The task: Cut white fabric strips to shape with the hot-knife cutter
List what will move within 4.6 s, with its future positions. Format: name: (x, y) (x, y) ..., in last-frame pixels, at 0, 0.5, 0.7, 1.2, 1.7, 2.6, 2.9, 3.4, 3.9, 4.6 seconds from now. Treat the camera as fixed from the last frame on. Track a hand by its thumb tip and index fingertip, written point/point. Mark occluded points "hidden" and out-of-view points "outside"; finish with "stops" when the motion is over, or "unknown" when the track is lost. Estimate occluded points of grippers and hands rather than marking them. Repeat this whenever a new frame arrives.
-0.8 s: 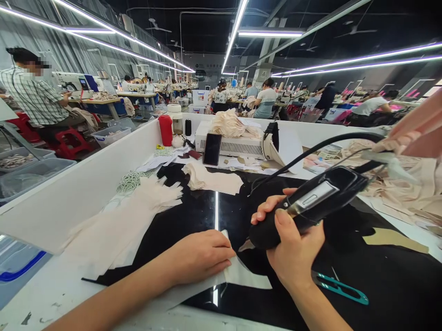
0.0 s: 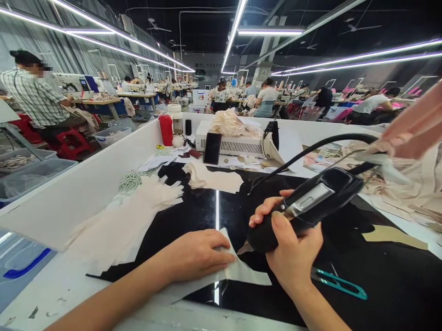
white fabric piece: (222, 271) (224, 268) (221, 258) (206, 251) (203, 252) (196, 255) (196, 254) (225, 265) (220, 223) (213, 180)
left hand: (229, 265)/(234, 263) (228, 263)/(233, 261) (237, 273)/(242, 272) (235, 282)/(243, 280) (237, 284)/(243, 280) (239, 289)/(246, 278) (239, 290)/(247, 277) (232, 251)/(231, 255) (223, 193)/(231, 188) (206, 172)/(204, 168)
right hand: (266, 207)/(281, 196) (281, 212)/(296, 201) (297, 225)/(312, 212) (302, 243)/(319, 226) (292, 228)/(307, 214) (275, 216)/(291, 204) (269, 212)/(285, 202) (303, 214)/(328, 197) (223, 227)/(217, 226) (225, 171)/(227, 170)

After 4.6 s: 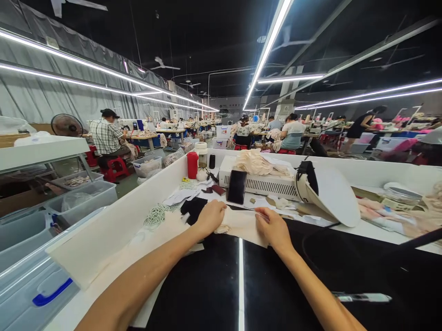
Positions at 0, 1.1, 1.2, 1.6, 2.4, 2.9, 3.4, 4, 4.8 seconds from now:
white fabric piece: (240, 223) (246, 230) stops
white fabric piece: hidden (156, 256) (155, 259) (194, 311) (204, 330) outside (219, 319) (210, 301) (215, 308)
left hand: (231, 211)/(228, 206) (170, 227)/(165, 228) (175, 232)/(168, 234) (211, 288)/(200, 275) (226, 288)/(216, 265) outside/(236, 323) (216, 309)/(229, 306) outside outside
right hand: (253, 212)/(256, 211) (217, 274)/(216, 271) (208, 281)/(208, 273) (215, 296)/(218, 300) outside (266, 328)/(254, 318) (245, 285)/(243, 291) (245, 321)/(239, 325) unknown

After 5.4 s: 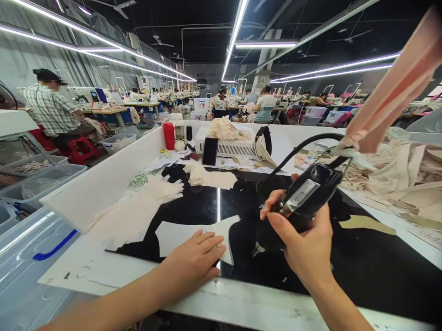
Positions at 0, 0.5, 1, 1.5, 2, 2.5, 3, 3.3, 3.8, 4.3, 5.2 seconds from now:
black hot-knife cutter: (300, 204) (289, 215) (283, 212) (280, 213) (279, 211) (277, 212) (277, 210) (276, 210) (276, 206) (274, 208) (300, 192)
white fabric piece: (197, 236) (197, 236) (197, 236) (197, 235) (197, 234) (197, 235) (196, 235) (197, 236) (196, 236) (196, 236) (193, 245)
left hand: (220, 271)/(226, 252) (226, 259)/(221, 269) (228, 261)/(227, 264) (227, 253)/(225, 260) (222, 255)/(231, 261) (226, 271)/(232, 259) (225, 270)/(232, 259) (226, 269)/(232, 259) (226, 269)/(231, 259) (226, 269)/(232, 259) (219, 285)/(228, 274)
right hand: (265, 207)/(285, 198) (254, 221)/(279, 192) (251, 217)/(277, 196) (249, 218)/(278, 192) (251, 218)/(278, 193) (255, 216)/(281, 193) (255, 215)/(282, 194) (255, 215)/(281, 194) (256, 211)/(282, 189) (253, 212)/(279, 190) (273, 194)/(295, 187)

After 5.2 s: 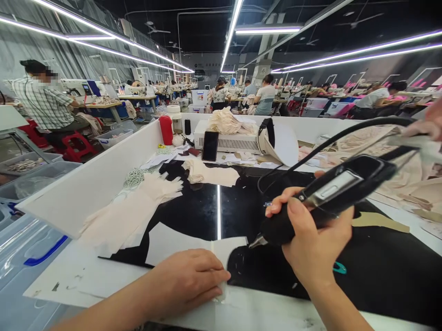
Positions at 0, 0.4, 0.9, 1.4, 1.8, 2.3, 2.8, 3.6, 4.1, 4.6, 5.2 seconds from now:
black hot-knife cutter: (326, 198) (305, 193) (304, 196) (300, 198) (300, 198) (308, 194) (298, 198) (314, 203) (307, 204) (307, 202) (287, 202)
white fabric piece: (193, 249) (184, 249) (182, 248) stops
left hand: (223, 293)/(232, 279) (241, 255)/(244, 244) (236, 254)/(241, 247) (236, 254)/(241, 247) (234, 256)/(241, 248) (235, 255)/(240, 248) (234, 256)/(240, 249) (227, 259)/(235, 258) stops
right hand: (284, 196)/(308, 187) (271, 190)/(294, 191) (268, 194)/(290, 192) (264, 196)/(284, 194) (263, 197)/(285, 196) (270, 193)/(293, 192) (264, 197)/(285, 195) (272, 202)/(296, 198) (268, 205)/(293, 201) (268, 201)/(291, 200) (256, 202)/(279, 188)

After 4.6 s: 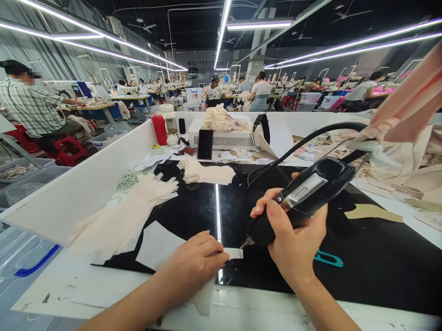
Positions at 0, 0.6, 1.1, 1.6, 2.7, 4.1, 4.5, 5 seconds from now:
black hot-knife cutter: (301, 198) (281, 198) (293, 200) (292, 209) (301, 211) (285, 208) (274, 203) (294, 220)
white fabric piece: (177, 249) (177, 251) (177, 249) (177, 250) (181, 251) (186, 255) (184, 256) (190, 254)
left hand: (222, 257)/(231, 261) (223, 257)/(232, 260) (222, 258)/(230, 261) (223, 258)/(232, 261) (208, 260)/(221, 257) (237, 302)/(229, 264) (234, 299)/(229, 266) (224, 307)/(223, 271)
right hand: (263, 198)/(286, 197) (251, 200)/(273, 185) (257, 201)/(278, 195) (252, 212)/(276, 193) (259, 212)/(284, 205) (245, 209)/(270, 195) (237, 207)/(260, 195) (239, 223)/(278, 197)

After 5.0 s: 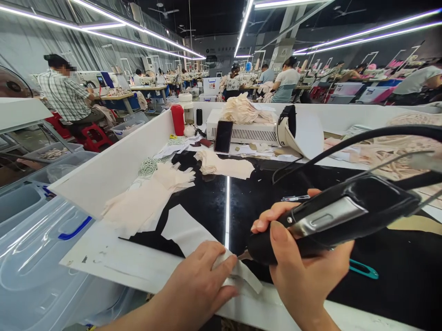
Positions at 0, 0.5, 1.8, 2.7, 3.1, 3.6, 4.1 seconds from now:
black hot-knife cutter: (333, 219) (329, 212) (327, 200) (334, 223) (333, 221) (334, 222) (336, 226)
left hand: (235, 294)/(236, 261) (236, 302)/(236, 261) (199, 257)/(220, 251) (210, 249)/(217, 241) (225, 263)/(230, 263) (228, 267)/(237, 265) (231, 274)/(237, 264)
right hand: (264, 216)/(313, 193) (267, 209)/(309, 189) (270, 199)/(305, 179) (276, 219)/(310, 193) (275, 219)/(308, 193) (276, 219)/(310, 192) (278, 223)/(315, 195)

